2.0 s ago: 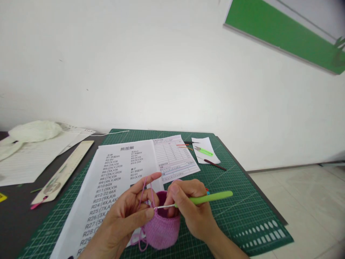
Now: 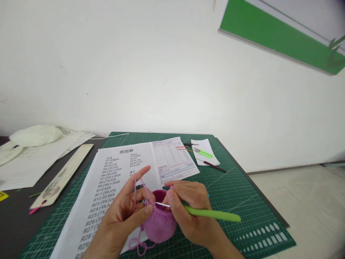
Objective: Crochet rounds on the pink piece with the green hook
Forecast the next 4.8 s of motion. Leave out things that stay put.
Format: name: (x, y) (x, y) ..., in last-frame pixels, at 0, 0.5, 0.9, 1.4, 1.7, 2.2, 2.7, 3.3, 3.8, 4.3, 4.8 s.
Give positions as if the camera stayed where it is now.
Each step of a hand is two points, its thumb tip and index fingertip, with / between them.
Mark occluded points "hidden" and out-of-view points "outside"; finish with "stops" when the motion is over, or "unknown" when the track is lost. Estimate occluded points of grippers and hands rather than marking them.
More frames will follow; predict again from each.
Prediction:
green crochet hook: (197, 212) (195, 195) (196, 196) (197, 201) (198, 202) (199, 204) (197, 206) (195, 230) (192, 235) (192, 232) (191, 225)
left hand: (154, 198)/(148, 168) (154, 197)/(146, 167) (155, 198)/(141, 163) (154, 198)/(140, 162) (154, 199)/(142, 162) (154, 200)/(142, 163) (155, 201)/(142, 163) (157, 200)/(143, 163) (158, 199)/(136, 161) (158, 205)/(130, 160) (160, 203)/(134, 161)
right hand: (169, 191)/(165, 214) (171, 180)/(165, 210) (174, 178)/(163, 206) (170, 185)/(163, 216) (171, 187)/(165, 217) (172, 188)/(162, 219) (172, 189)/(165, 216) (170, 203)/(166, 224) (172, 206)/(165, 225) (170, 205)/(164, 216) (169, 199)/(161, 212)

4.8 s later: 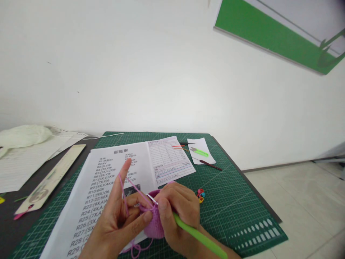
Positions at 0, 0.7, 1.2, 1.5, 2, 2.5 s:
green crochet hook: (184, 227) (184, 223) (185, 207) (186, 198) (244, 241) outside
pink crocheted piece: (154, 218) (155, 214) (155, 207) (163, 240) outside outside
pink yarn strand: (124, 194) (124, 196) (115, 209) (108, 224) (116, 236) (134, 239)
left hand: (153, 205)/(127, 162) (135, 187)/(136, 165) (128, 201)/(125, 175) (97, 200)/(102, 177) (80, 227)/(82, 219) (115, 240)/(120, 243)
right hand: (162, 201)/(154, 214) (161, 196)/(165, 217) (165, 185)/(162, 202) (161, 185)/(160, 219) (208, 218)/(205, 254) outside

